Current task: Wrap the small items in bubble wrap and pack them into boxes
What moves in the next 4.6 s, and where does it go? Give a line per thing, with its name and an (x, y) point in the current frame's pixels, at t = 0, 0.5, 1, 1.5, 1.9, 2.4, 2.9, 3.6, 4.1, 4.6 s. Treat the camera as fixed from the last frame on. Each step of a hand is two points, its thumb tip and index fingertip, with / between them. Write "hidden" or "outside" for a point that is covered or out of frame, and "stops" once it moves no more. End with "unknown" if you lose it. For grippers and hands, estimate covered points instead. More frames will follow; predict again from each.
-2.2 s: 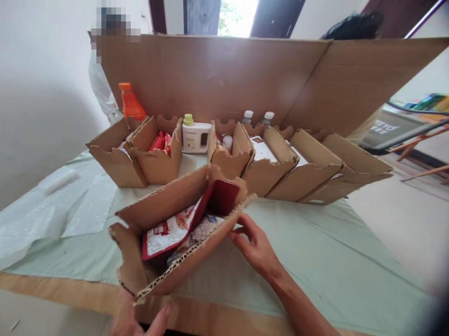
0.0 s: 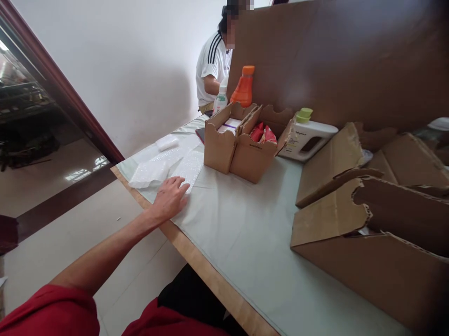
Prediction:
cardboard box with maroon and white pouch: (379, 245) (379, 245) (379, 245) (440, 279) (441, 273) outside stops
bubble wrap sheet: (188, 169) (216, 201) (308, 313) (313, 322) (313, 322) (297, 302) (287, 292) (268, 286) (266, 279) (261, 256)
left hand: (184, 196)/(190, 192) (232, 229)/(236, 233) (286, 297)/(299, 297) (318, 262)/(320, 236) (320, 254)/(317, 240) (297, 300)/(318, 291) (259, 260)/(262, 248) (261, 233)/(277, 211) (238, 308)/(265, 294) (244, 267)/(253, 240)

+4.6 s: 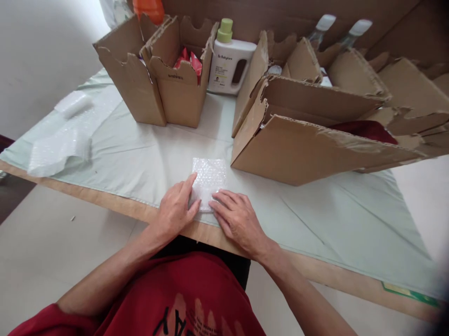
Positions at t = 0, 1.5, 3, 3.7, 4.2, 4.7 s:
bubble wrap sheet: (208, 185) (205, 205) (237, 223) (286, 176) (326, 138) (299, 158)
left hand: (194, 199)/(196, 175) (181, 206)/(183, 191) (218, 229)/(235, 228) (229, 188)/(229, 189) (228, 187)/(229, 188) unknown
right hand: (218, 211)/(208, 205) (217, 205)/(215, 206) (243, 229)/(238, 204) unknown

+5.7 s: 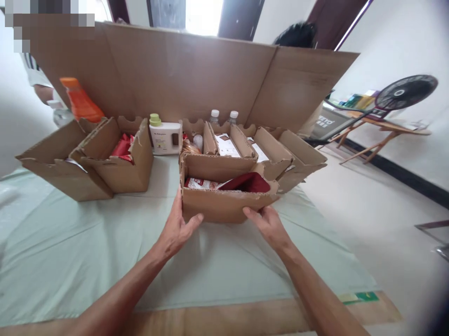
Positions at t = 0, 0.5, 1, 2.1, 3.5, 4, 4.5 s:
cardboard box with maroon and white pouch: (226, 191) (183, 205) (146, 225) (147, 198) (160, 188) (160, 164) (160, 156)
bubble wrap sheet: (190, 165) (173, 146) stops
left hand: (203, 211)/(189, 184) (146, 250)/(135, 219) (141, 304)/(109, 264) (130, 285)/(121, 259) (145, 229)/(138, 211) (153, 192)/(145, 180) (157, 190)/(147, 179)
right hand: (246, 206)/(241, 199) (208, 232)/(207, 220) (180, 213)/(186, 186) (176, 194)/(176, 178) unknown

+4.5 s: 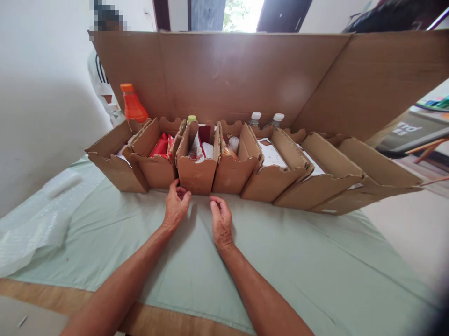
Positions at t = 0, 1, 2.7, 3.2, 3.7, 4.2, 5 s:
cardboard box with red snack bags: (157, 152) (146, 170) (240, 199) (248, 188) stops
bubble wrap sheet: (34, 241) (34, 241) (34, 241) (27, 235) (107, 244) (162, 256) (161, 242)
left hand: (189, 192)/(180, 180) (125, 227)/(120, 215) (189, 228)/(187, 208) (22, 247)/(7, 242) (58, 248)/(82, 247) (153, 244)/(151, 224) (146, 250)/(152, 231)
right hand: (213, 201)/(209, 198) (156, 188)/(151, 189) unknown

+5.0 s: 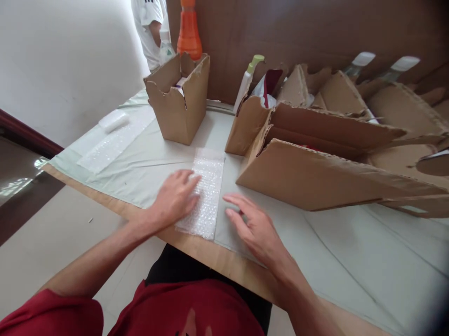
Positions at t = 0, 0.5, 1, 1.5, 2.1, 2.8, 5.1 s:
bubble wrap sheet: (203, 193) (203, 194) (201, 189) (204, 185) (205, 194) (206, 202) (348, 170)
left hand: (194, 195)/(200, 180) (203, 216)/(209, 202) (184, 222)/(195, 210) (186, 206)/(192, 192) (183, 217)/(194, 207) (188, 211)/(195, 201) (231, 207)/(242, 199)
right hand: (230, 209)/(219, 200) (201, 164)/(198, 156) (212, 235)/(201, 231) (223, 213)/(216, 206) (208, 217)/(203, 215) (215, 219)/(210, 212) unknown

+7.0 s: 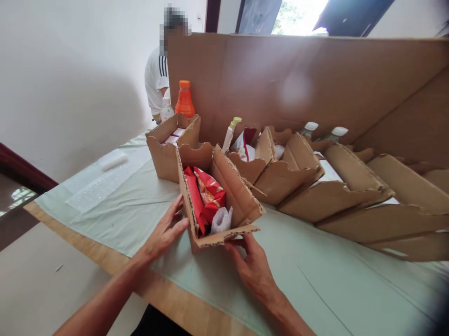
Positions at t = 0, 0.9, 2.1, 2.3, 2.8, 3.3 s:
cardboard box with red snack bags: (214, 198) (199, 167) (206, 147) stops
cardboard box with tissue packs: (172, 147) (172, 147) (172, 147) (172, 147) (158, 174) (181, 229)
right hand: (227, 243)/(227, 236) (218, 246)/(218, 220) (197, 196)/(193, 180) (175, 158)/(172, 140) (172, 190)/(172, 199) (251, 297)/(251, 233)

